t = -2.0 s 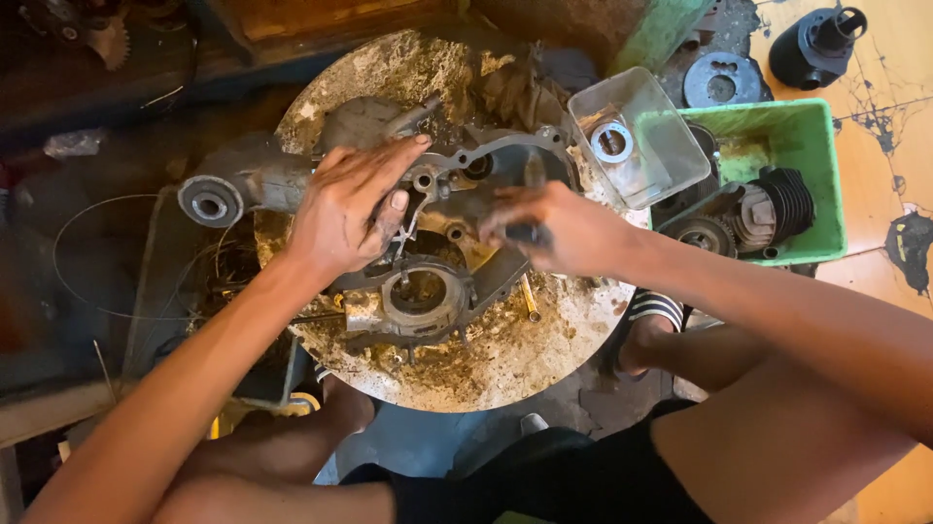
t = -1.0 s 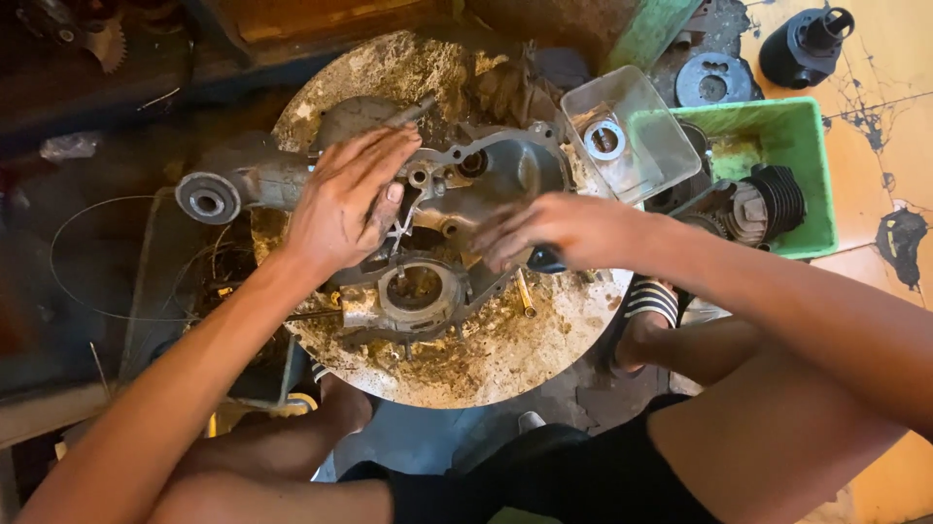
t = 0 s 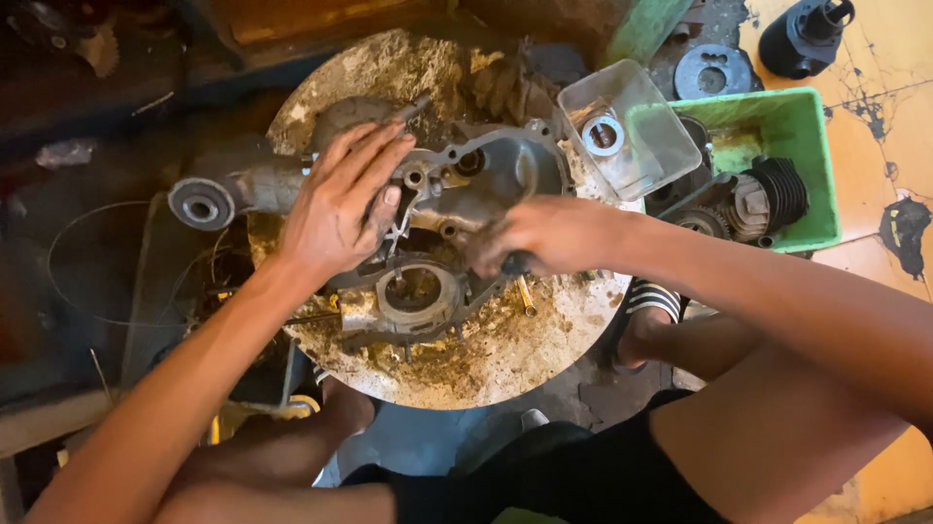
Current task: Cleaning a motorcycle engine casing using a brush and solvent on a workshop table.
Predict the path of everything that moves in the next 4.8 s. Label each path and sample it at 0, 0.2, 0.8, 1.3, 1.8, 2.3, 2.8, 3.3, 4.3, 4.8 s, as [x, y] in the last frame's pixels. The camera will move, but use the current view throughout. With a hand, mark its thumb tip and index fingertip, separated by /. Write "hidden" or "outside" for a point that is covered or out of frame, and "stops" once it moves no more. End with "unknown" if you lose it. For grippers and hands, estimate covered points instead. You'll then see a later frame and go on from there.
paintbrush with dark-tipped handle: [506, 262] [515, 264] [504, 242] [503, 210] [498, 215] [493, 238] [491, 265] [507, 232] [497, 280] [501, 197]
right hand: [521, 257]/[486, 277] [530, 247]/[497, 269] [520, 251]/[486, 257] [528, 226]/[498, 226] [525, 222]/[495, 223] [520, 249]/[502, 248] [515, 280]/[494, 278] [505, 245]/[482, 244] [515, 285]/[484, 291] [498, 207]/[466, 213]

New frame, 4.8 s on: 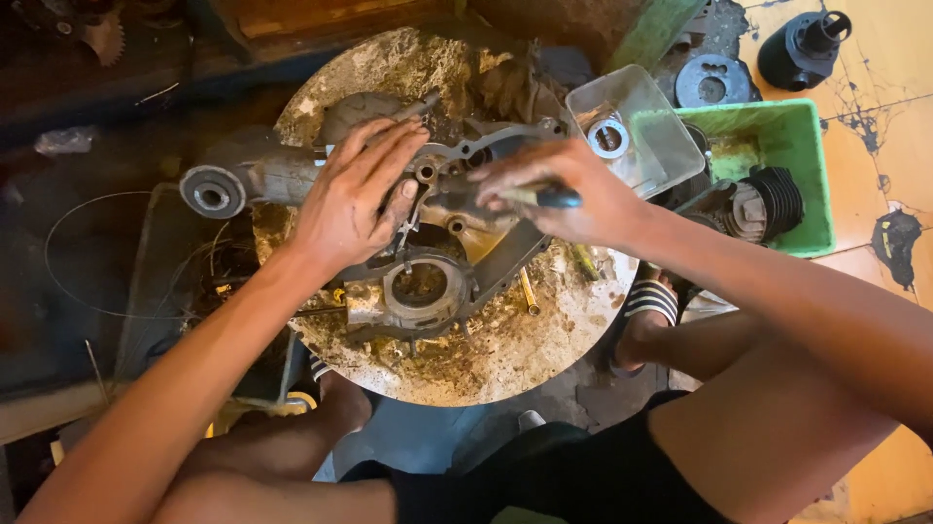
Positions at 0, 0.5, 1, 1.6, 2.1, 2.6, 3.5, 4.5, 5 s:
paintbrush with dark-tipped handle: [516, 194] [501, 229] [492, 260] [504, 209] [496, 217] [494, 241] [493, 229] [490, 214] [496, 207]
right hand: [512, 203]/[481, 209] [503, 233]/[471, 237] [516, 237]/[462, 266] [527, 192]/[473, 213] [532, 206]/[474, 218] [497, 231]/[464, 238] [482, 234]/[463, 231] [493, 220]/[488, 219] [495, 211]/[502, 215]

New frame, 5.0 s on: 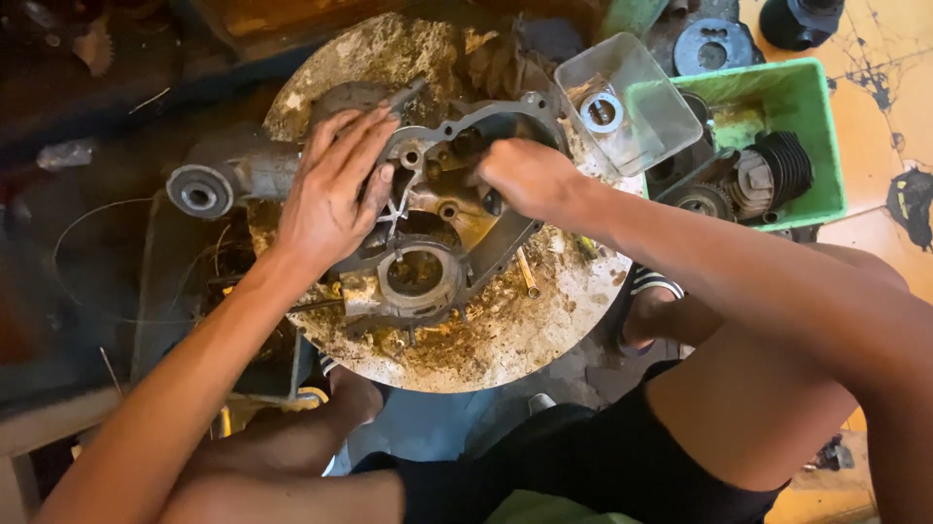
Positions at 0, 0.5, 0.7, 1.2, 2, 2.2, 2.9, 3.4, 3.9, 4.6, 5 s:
paintbrush with dark-tipped handle: [487, 191] [495, 206] [484, 201] [486, 200] [653, 81] [707, 43] [617, 109] [664, 29] [558, 203] [491, 199] [486, 210]
right hand: [485, 194]/[494, 198] [500, 200]/[513, 209] [505, 196]/[509, 205] [503, 195]/[501, 199] unknown

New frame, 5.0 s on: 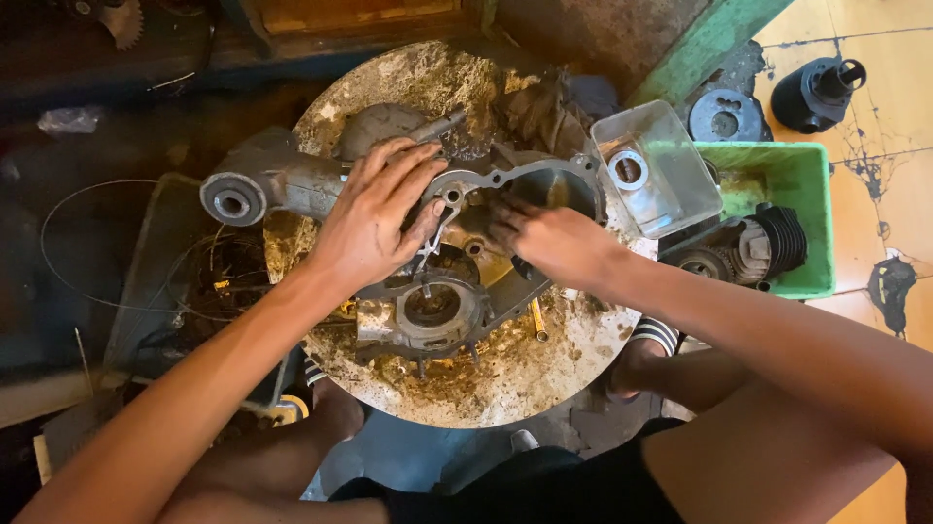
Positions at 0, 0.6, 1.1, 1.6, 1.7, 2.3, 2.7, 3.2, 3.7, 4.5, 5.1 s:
paintbrush with dark-tipped handle: [509, 249] [516, 249] [514, 248] [523, 234] [520, 243] [516, 240] [507, 237] [512, 255] [576, 244] [575, 252] [550, 271]
right hand: [558, 255]/[534, 247] [551, 260]/[535, 250] [548, 252]/[534, 243] [549, 237]/[518, 230] [540, 244]/[516, 240] [525, 244]/[494, 236] [510, 244]/[487, 243] [515, 252]/[481, 242] [606, 277]/[575, 248] [582, 260]/[567, 245] [568, 283]/[549, 274]

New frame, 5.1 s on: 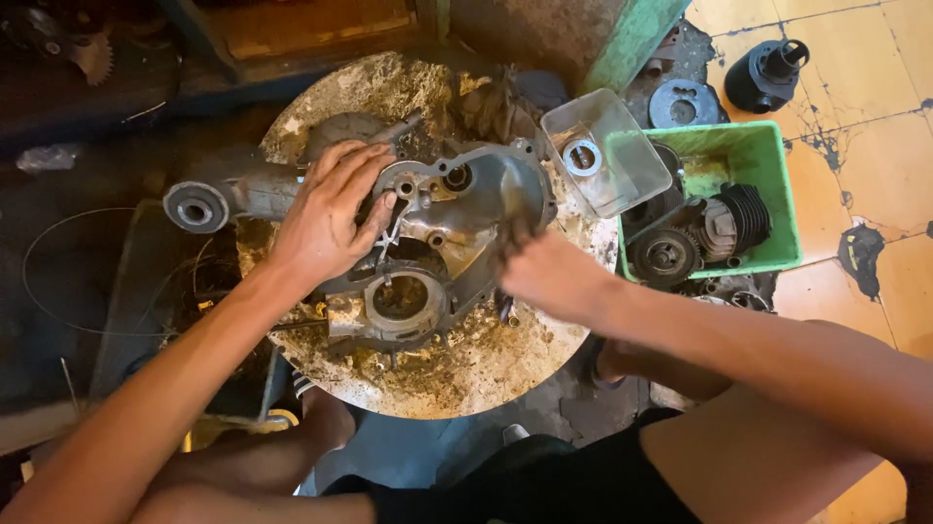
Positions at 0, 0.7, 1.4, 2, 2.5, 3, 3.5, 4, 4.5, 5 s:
paintbrush with dark-tipped handle: [510, 255] [493, 242] [489, 267] [496, 239] [454, 273] [436, 276] [426, 286] [451, 287] [454, 273] [452, 278]
left hand: [391, 197]/[394, 161] [392, 199]/[393, 162] [393, 199]/[392, 161] [391, 198]/[389, 162] [323, 152]/[317, 117] [291, 177]/[273, 140] [276, 198]/[250, 162] [266, 201]/[237, 167] [338, 228]/[324, 179] [374, 232]/[359, 180]
right hand: [528, 265]/[510, 258] [510, 241]/[484, 236] [517, 272]/[489, 268] [513, 248]/[489, 241] [472, 277]/[429, 276] [408, 274]/[401, 259] [421, 321]/[404, 274] [438, 299]/[427, 263] [438, 284]/[436, 263] [440, 308]/[426, 265]

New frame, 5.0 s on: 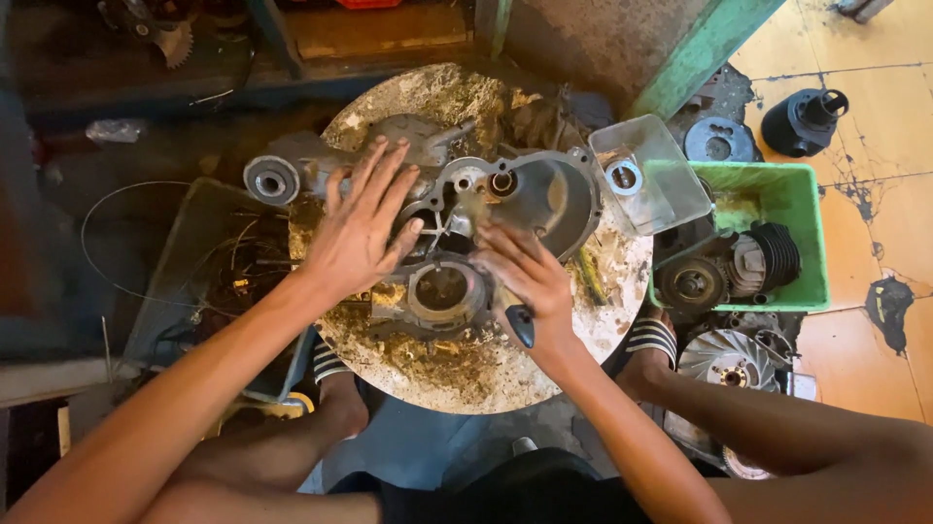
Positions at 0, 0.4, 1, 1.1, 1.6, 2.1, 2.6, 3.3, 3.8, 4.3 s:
paintbrush with dark-tipped handle: [494, 272] [505, 267] [504, 270] [504, 258] [544, 235] [523, 244] [523, 238] [493, 275] [519, 258] [541, 229]
right hand: [481, 298]/[469, 258] [483, 262]/[469, 260] [490, 292]/[481, 256] [491, 291]/[485, 250] [516, 228]/[519, 215] [493, 229]/[493, 220] [495, 226]/[495, 219] [466, 265]/[458, 262] [496, 253]/[486, 248] [511, 216]/[514, 209]

